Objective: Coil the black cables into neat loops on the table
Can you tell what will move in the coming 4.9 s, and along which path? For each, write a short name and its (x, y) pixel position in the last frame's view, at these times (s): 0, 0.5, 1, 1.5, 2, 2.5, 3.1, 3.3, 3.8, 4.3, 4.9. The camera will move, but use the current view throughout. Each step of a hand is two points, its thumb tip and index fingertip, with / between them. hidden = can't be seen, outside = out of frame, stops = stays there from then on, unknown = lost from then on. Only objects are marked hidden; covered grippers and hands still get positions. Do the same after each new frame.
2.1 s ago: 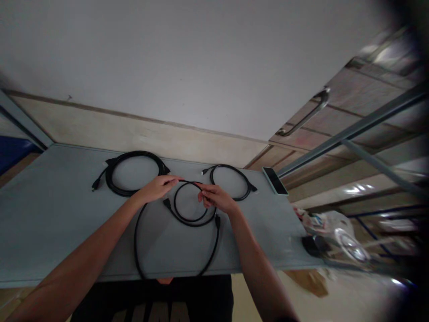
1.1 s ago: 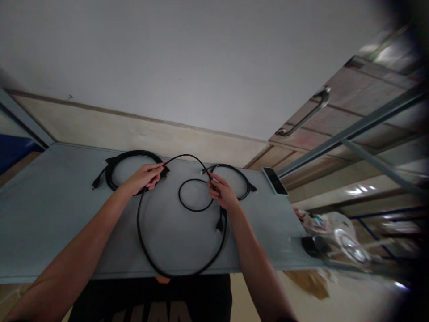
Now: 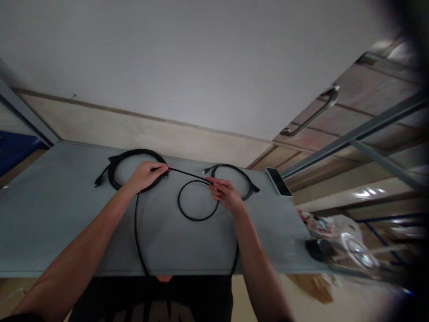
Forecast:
black HDMI cable: (185, 173) (181, 154) (181, 150) (185, 162) (194, 182) (196, 187) (177, 157) (178, 146) (182, 146) (185, 155) (184, 150)
left hand: (168, 168)/(169, 169) (135, 147)/(137, 149) unknown
right hand: (214, 184)/(207, 178) (233, 179)/(228, 171) (224, 182)/(219, 176) (228, 190)/(221, 185) (216, 190)/(209, 186) (219, 193)/(210, 188) (231, 188)/(225, 182) (225, 190)/(221, 189) (220, 192)/(213, 188) (220, 186)/(214, 183) (221, 188)/(214, 180)

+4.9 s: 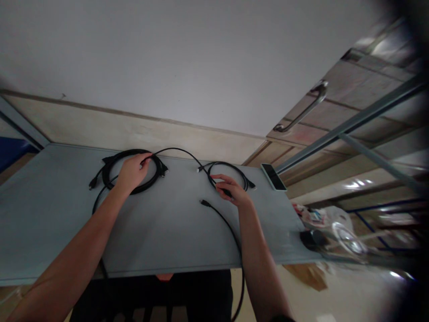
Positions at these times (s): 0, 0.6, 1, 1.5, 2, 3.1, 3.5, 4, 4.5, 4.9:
black HDMI cable: (180, 149) (183, 156) (183, 166) (181, 170) (180, 157) (188, 140) (191, 158) (190, 155) (189, 175) (188, 170)
left hand: (149, 160)/(153, 154) (155, 163)/(160, 158) (153, 162)/(155, 161) (144, 155)/(142, 154) (141, 153)/(139, 152) (162, 164)/(163, 169) (177, 178)/(180, 174) (177, 175)/(175, 171) (178, 176)/(178, 177) (176, 176)/(175, 178)
right hand: (217, 185)/(210, 178) (216, 179)/(210, 180) (219, 178)/(215, 182) (212, 190)/(211, 196) (210, 184)/(212, 191) (231, 173)/(230, 174) (218, 189)/(218, 189) (204, 204)/(195, 200) (203, 182)/(197, 183) (216, 171)/(213, 178)

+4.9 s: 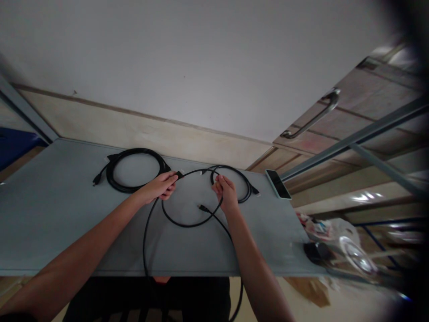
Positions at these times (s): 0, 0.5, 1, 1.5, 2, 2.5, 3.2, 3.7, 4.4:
black HDMI cable: (192, 172) (191, 189) (188, 193) (190, 176) (189, 183) (191, 174) (189, 186) (194, 172) (187, 178)
left hand: (179, 177)/(178, 179) (184, 187)/(179, 194) (189, 191)/(183, 199) (178, 179)/(179, 177) (180, 183)/(183, 184) (179, 177)/(179, 182) (183, 185)/(184, 187) (182, 182)/(183, 179) (177, 181)/(179, 180)
right hand: (219, 175)/(216, 181) (199, 190)/(195, 182) (192, 195)/(190, 191) (206, 184)/(207, 183) (199, 190)/(193, 190) (211, 179)/(206, 182) (198, 190)/(190, 191) (225, 173)/(220, 177) (199, 187)/(196, 182)

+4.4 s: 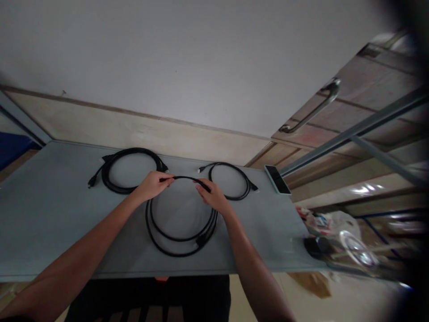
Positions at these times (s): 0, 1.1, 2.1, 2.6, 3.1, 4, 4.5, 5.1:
black HDMI cable: (184, 177) (192, 166) (196, 166) (196, 157) (188, 175) (183, 197) (188, 169) (185, 168)
left hand: (174, 180)/(177, 179) (176, 180)/(179, 180) (178, 181)/(177, 186) (178, 174)/(176, 179) (171, 170)/(176, 184) (187, 184)/(188, 187) (177, 174)/(172, 180) (170, 168)/(170, 171)
right hand: (196, 186)/(193, 181) (217, 174)/(216, 175) unknown

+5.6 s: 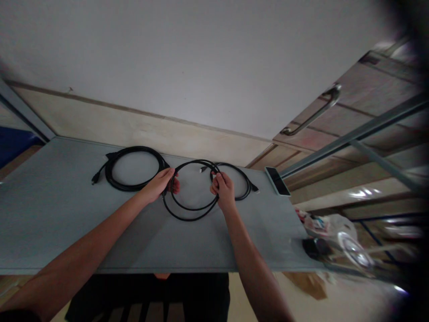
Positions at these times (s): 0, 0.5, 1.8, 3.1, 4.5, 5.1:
black HDMI cable: (193, 161) (171, 144) (128, 166) (134, 146) stops
black HDMI cable: (232, 181) (232, 181) (232, 180) (216, 201) (209, 185) (208, 181)
left hand: (177, 169)/(178, 176) (146, 151)/(150, 149) (148, 156)/(151, 148) (172, 181)/(177, 178) (165, 174)/(172, 166) (169, 167)/(171, 167)
right hand: (217, 172)/(213, 172) (191, 168)/(193, 154) (209, 169)/(206, 168) (204, 176)/(197, 173) (215, 175)/(215, 177) (220, 168)/(223, 178)

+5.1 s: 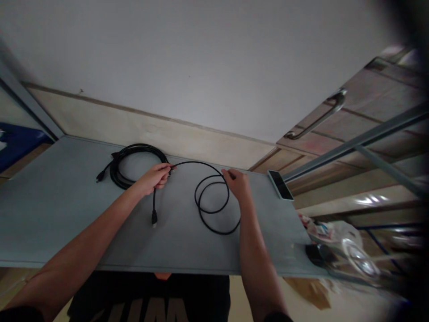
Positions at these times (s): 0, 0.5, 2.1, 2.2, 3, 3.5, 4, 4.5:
black HDMI cable: (212, 183) (217, 191) (203, 190) (203, 190) (209, 205) (219, 190) (212, 195) (195, 192)
left hand: (173, 168)/(175, 168) (164, 163)/(168, 162) (172, 167)/(175, 168) (175, 171)/(178, 172) (185, 179)/(187, 178) (167, 162)/(169, 164) (174, 170)/(178, 166) (182, 179)/(185, 177)
right hand: (223, 170)/(226, 180) (283, 198)/(275, 197) (211, 161)/(207, 157) (218, 164)/(216, 156) unknown

